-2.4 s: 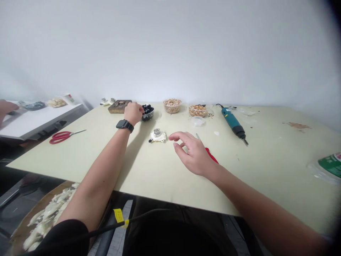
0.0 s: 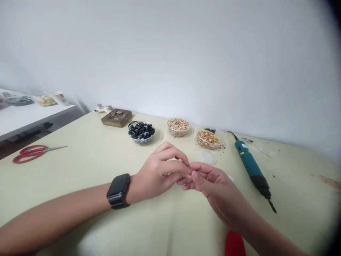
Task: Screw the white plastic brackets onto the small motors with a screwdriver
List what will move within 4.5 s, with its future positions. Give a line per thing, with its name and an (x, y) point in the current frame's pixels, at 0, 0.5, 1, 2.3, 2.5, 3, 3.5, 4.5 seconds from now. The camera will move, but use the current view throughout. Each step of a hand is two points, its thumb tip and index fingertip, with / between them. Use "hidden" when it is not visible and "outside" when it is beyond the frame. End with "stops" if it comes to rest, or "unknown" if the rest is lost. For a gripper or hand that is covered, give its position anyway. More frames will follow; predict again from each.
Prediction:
small black plastic piece: hidden hidden hidden (151, 130) (164, 158) (168, 178) (168, 182) (168, 182)
left hand: (188, 168)/(192, 174) (191, 176)/(194, 177) (194, 172)/(194, 164) (151, 130)/(147, 131) (163, 161)/(157, 155) (168, 181)/(171, 173) (169, 184)/(165, 176) (168, 186)/(160, 183)
right hand: (190, 171)/(182, 170) (190, 174)/(187, 173) (196, 176)/(194, 172) (195, 198)/(195, 194) (187, 186)/(186, 181) (176, 179)/(174, 175) (175, 182)/(170, 181) (174, 181)/(170, 185)

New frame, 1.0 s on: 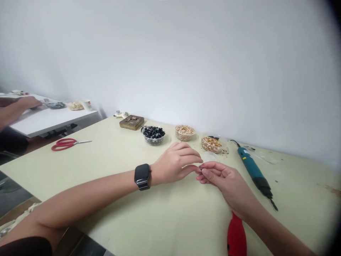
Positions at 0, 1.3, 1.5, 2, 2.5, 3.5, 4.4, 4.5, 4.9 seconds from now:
small black plastic piece: hidden (164, 132) (175, 152) (179, 168) (179, 172) stops
left hand: (201, 164)/(200, 159) (164, 132)/(160, 133) (176, 154)/(170, 150) (179, 170)/(181, 166) (180, 172)/(176, 167) (179, 174)/(172, 172) (176, 177)/(174, 177) stops
right hand: (202, 167)/(200, 169) (201, 189)/(201, 189) (194, 174)/(194, 173) (186, 168)/(183, 167) (184, 173)/(180, 172) (184, 172)/(180, 175) (184, 172)/(185, 179) (183, 172)/(186, 180) (183, 172)/(193, 186)

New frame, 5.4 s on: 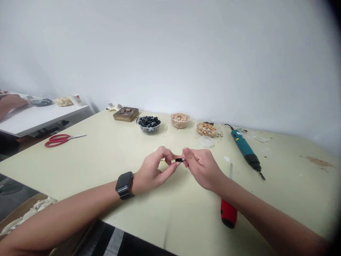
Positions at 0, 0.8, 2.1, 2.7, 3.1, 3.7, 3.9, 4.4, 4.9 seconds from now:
red-handled screwdriver: (229, 203) (229, 203) (250, 161) (212, 170) (212, 170) stops
small black plastic piece: (179, 160) (178, 154) (174, 154) (169, 148) (170, 149) (170, 149) (171, 150) stops
tiny silver screw: (183, 160) hidden (178, 157) (173, 151) (174, 152) (174, 153) (174, 153) stops
left hand: (176, 163)/(171, 161) (177, 155)/(177, 155) (179, 157)/(177, 154) (174, 150)/(174, 148) (175, 152)/(175, 149) (175, 152)/(175, 150) (175, 152)/(175, 151) (175, 155)/(175, 153) (175, 155)/(174, 154)
right hand: (182, 149)/(189, 166) (180, 157)/(175, 154) (257, 174)/(249, 173) (219, 177)/(220, 169) (220, 177)/(219, 171) (218, 178)/(219, 171) (219, 178)/(218, 171) (219, 180)/(222, 173) (220, 180)/(218, 175)

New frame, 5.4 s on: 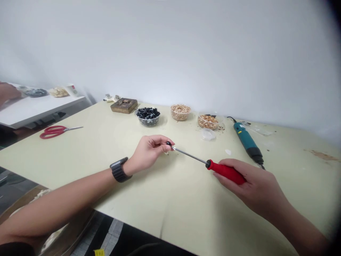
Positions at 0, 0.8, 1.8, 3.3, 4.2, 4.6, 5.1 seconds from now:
small black plastic piece: (169, 144) (169, 144) (170, 147) (170, 145) (172, 151) (170, 146) (171, 146)
left hand: (174, 147)/(173, 146) (173, 147)/(173, 147) (174, 150)/(174, 150) (174, 148)/(175, 146) (175, 155)/(178, 151) (177, 151)/(173, 148) (178, 151)/(174, 148)
right hand: (219, 173)/(219, 167) (216, 177)/(217, 174) unknown

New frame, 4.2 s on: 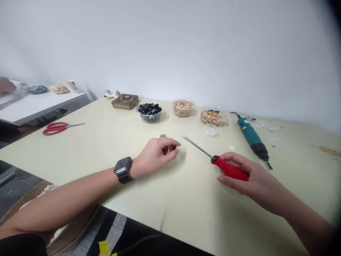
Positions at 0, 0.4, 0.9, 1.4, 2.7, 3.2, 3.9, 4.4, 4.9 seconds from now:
red-handled screwdriver: (218, 161) (220, 163) (220, 164) (219, 165) (217, 169) (217, 170) (222, 167) (222, 163) (221, 158)
small black plastic piece: (174, 147) (173, 142) (173, 142) (174, 144) (174, 147) (175, 148) (173, 141) (170, 136) (175, 139)
left hand: (178, 151)/(181, 147) (179, 146)/(175, 144) (181, 147)/(177, 144) (179, 149)/(178, 145) (179, 150)/(178, 148) (180, 151)/(179, 150) (179, 144)/(175, 142) (170, 131)/(170, 138) (176, 137)/(178, 139)
right hand: (215, 174)/(217, 168) (220, 171)/(220, 166) (223, 171)/(224, 167) (221, 172)/(221, 169) (218, 178)/(226, 175) (217, 178)/(222, 177) (225, 166)/(230, 183) (223, 162)/(227, 178) (220, 165)/(221, 165)

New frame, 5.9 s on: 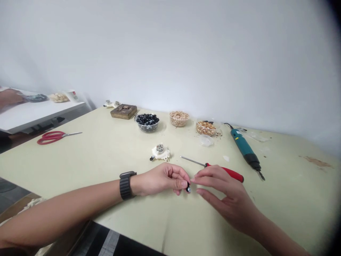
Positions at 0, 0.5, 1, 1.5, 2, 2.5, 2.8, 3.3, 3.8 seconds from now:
small motor with white plastic housing: (160, 152) (160, 152) (160, 152) (164, 155) (182, 185) (183, 187) (184, 185) (184, 151) (186, 161)
small black plastic piece: (188, 188) (191, 200) (197, 188) (204, 176) (200, 177) (196, 182) (196, 182) (198, 156) (193, 164)
tiny silver screw: (189, 190) (192, 202) (195, 187) hidden hidden hidden hidden hidden hidden
left hand: (192, 186)/(189, 186) (195, 193)/(188, 186) (183, 166)/(170, 174) (171, 163)/(166, 150) (188, 199)/(188, 175) (189, 201)/(187, 182) (188, 198)/(186, 179) (189, 156)/(188, 150) (185, 171)/(187, 151)
right hand: (200, 187)/(195, 183) (196, 197)/(193, 197) (203, 191)/(199, 190) (209, 180)/(206, 178) (202, 179)/(199, 175) (199, 185)/(193, 180) (198, 184)/(194, 178) (196, 159)/(196, 153) (192, 167)/(191, 162)

